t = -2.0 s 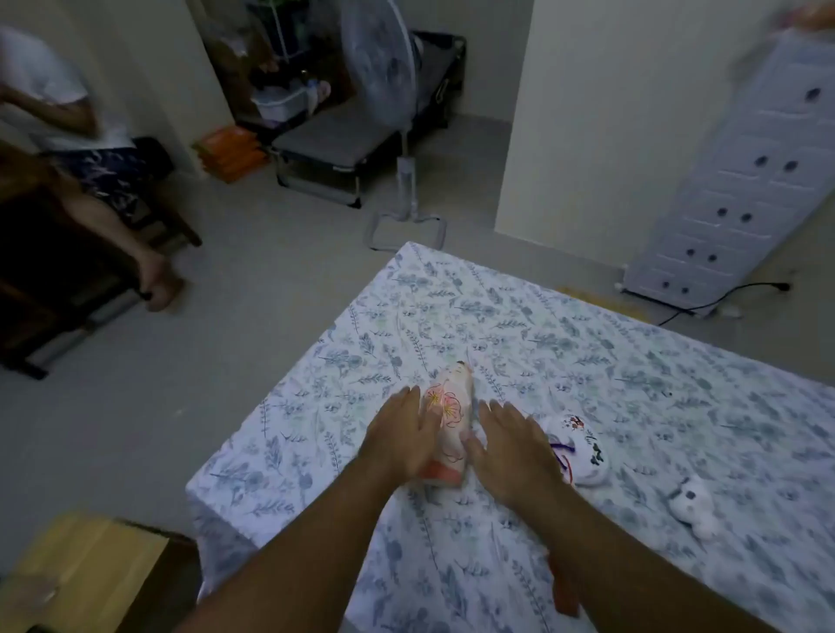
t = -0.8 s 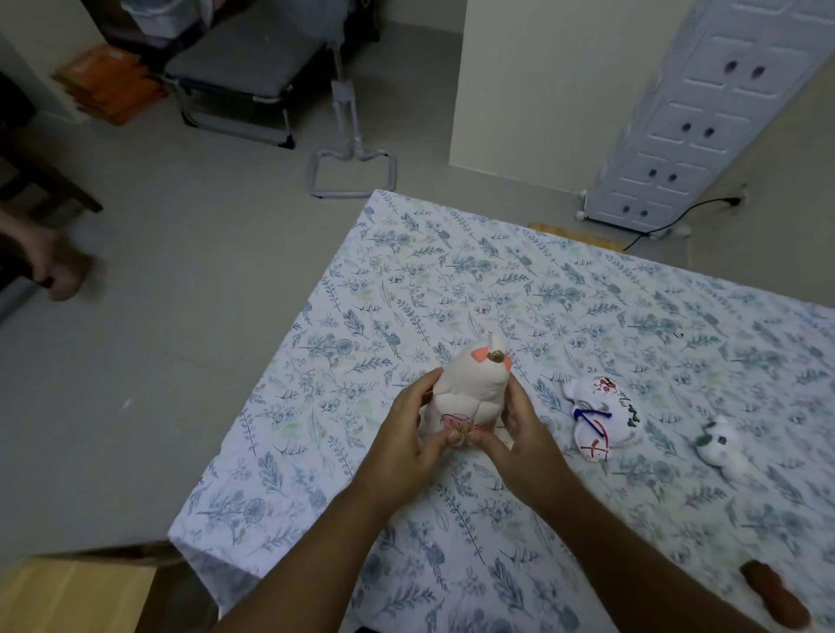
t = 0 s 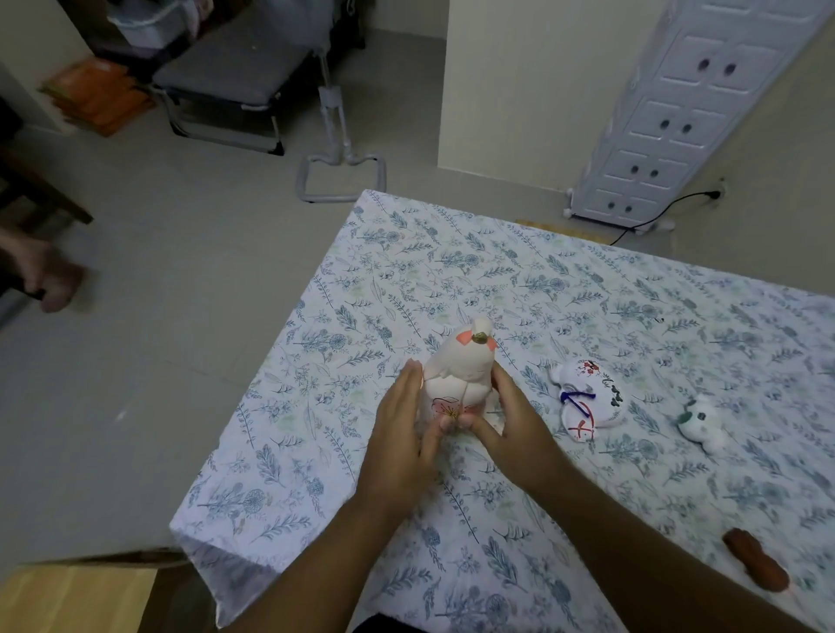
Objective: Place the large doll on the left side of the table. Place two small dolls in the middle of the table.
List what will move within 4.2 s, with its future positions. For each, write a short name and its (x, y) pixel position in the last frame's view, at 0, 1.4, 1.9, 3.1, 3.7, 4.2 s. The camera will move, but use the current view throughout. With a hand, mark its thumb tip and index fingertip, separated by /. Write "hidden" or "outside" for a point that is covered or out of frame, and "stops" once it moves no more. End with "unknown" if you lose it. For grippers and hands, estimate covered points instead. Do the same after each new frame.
white figurine with purple ribbon: (590, 397) (617, 383) (637, 380) (627, 392) stops
small white figurine: (702, 423) (680, 415) (674, 423) stops
brown wooden peg figure: (605, 530) (605, 530) (605, 530) (645, 505) stops
brown wooden peg figure: (757, 559) (757, 559) (757, 559) (717, 520) (710, 525) (705, 526)
left hand: (444, 413)/(416, 362) (631, 411)/(621, 368) (656, 419)/(660, 368) (652, 522)/(658, 491) (649, 519)/(659, 499) (650, 524)/(659, 498)
right hand: (463, 417)/(470, 358) (671, 433)/(674, 395) (659, 437)/(669, 397) (698, 536)/(694, 491) (697, 532)/(692, 497) (685, 545)/(684, 502)

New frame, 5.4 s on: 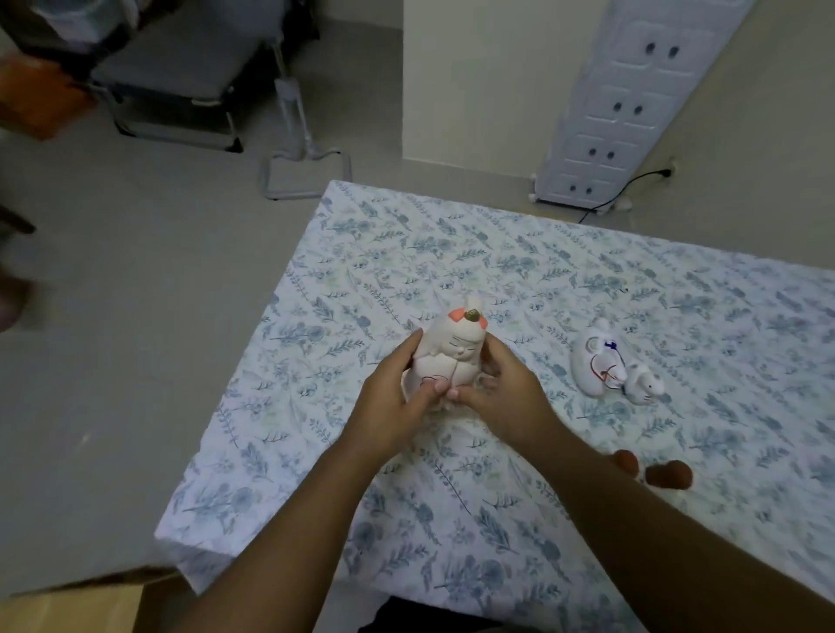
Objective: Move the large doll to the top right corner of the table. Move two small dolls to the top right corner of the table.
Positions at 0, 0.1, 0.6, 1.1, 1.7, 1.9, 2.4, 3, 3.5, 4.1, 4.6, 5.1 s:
large cream ceramic doll: (450, 355) (467, 348) (772, 368) outside outside outside outside outside stops
white figurine with purple ribbon: (598, 360) (598, 360) (598, 360) (598, 360) (598, 360) (598, 360) (598, 360) (598, 360) (606, 352) outside outside outside
small white figurine: (643, 385) (643, 385) (643, 385) (643, 385) hidden hidden hidden hidden (643, 384) outside outside outside
left hand: (445, 379)/(438, 331) (464, 371)/(457, 321) (770, 381)/(782, 320) outside outside outside outside (752, 354)/(724, 314) (622, 375)/(601, 328) outside outside outside
right hand: (448, 395)/(458, 334) (467, 390)/(485, 330) (771, 426)/outside outside outside outside outside (742, 381)/(745, 350) (642, 405)/(640, 364) outside outside outside

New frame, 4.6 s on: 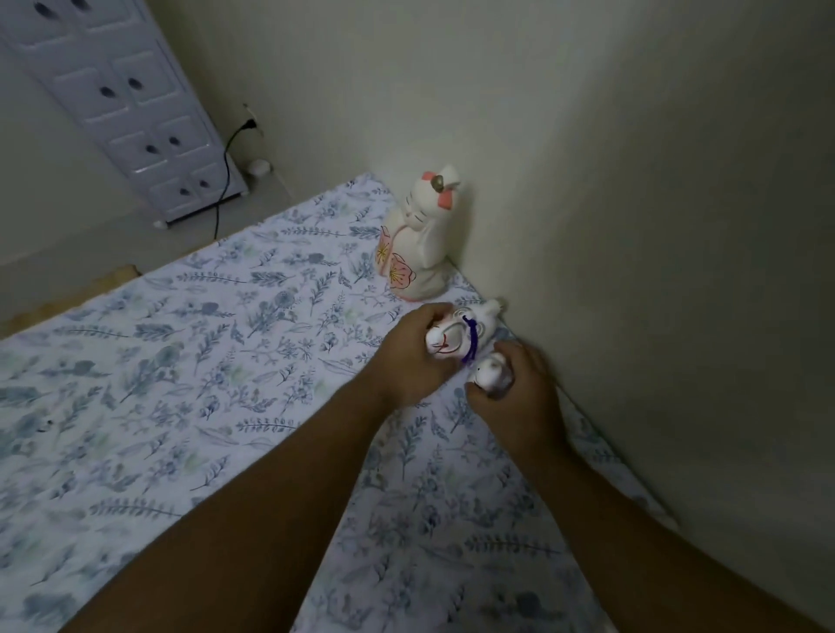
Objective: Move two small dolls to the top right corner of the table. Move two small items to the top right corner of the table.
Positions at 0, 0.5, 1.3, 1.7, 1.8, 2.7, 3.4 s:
white figurine with purple ribbon: (463, 333) (447, 341) stops
small white figurine: (492, 375) (473, 396) stops
brown wooden peg figure: outside outside outside outside outside (513, 453) (525, 445)
brown wooden peg figure: hidden hidden hidden outside outside (554, 476) (562, 483)
left hand: (456, 364)/(456, 322) (440, 372)/(437, 331) outside/(74, 615) outside outside (510, 471)/(526, 443) (534, 464)/(537, 423)
right hand: (468, 387)/(489, 357) (448, 410)/(475, 376) outside/(197, 568) outside outside (544, 487)/(553, 482) (548, 489)/(555, 491)

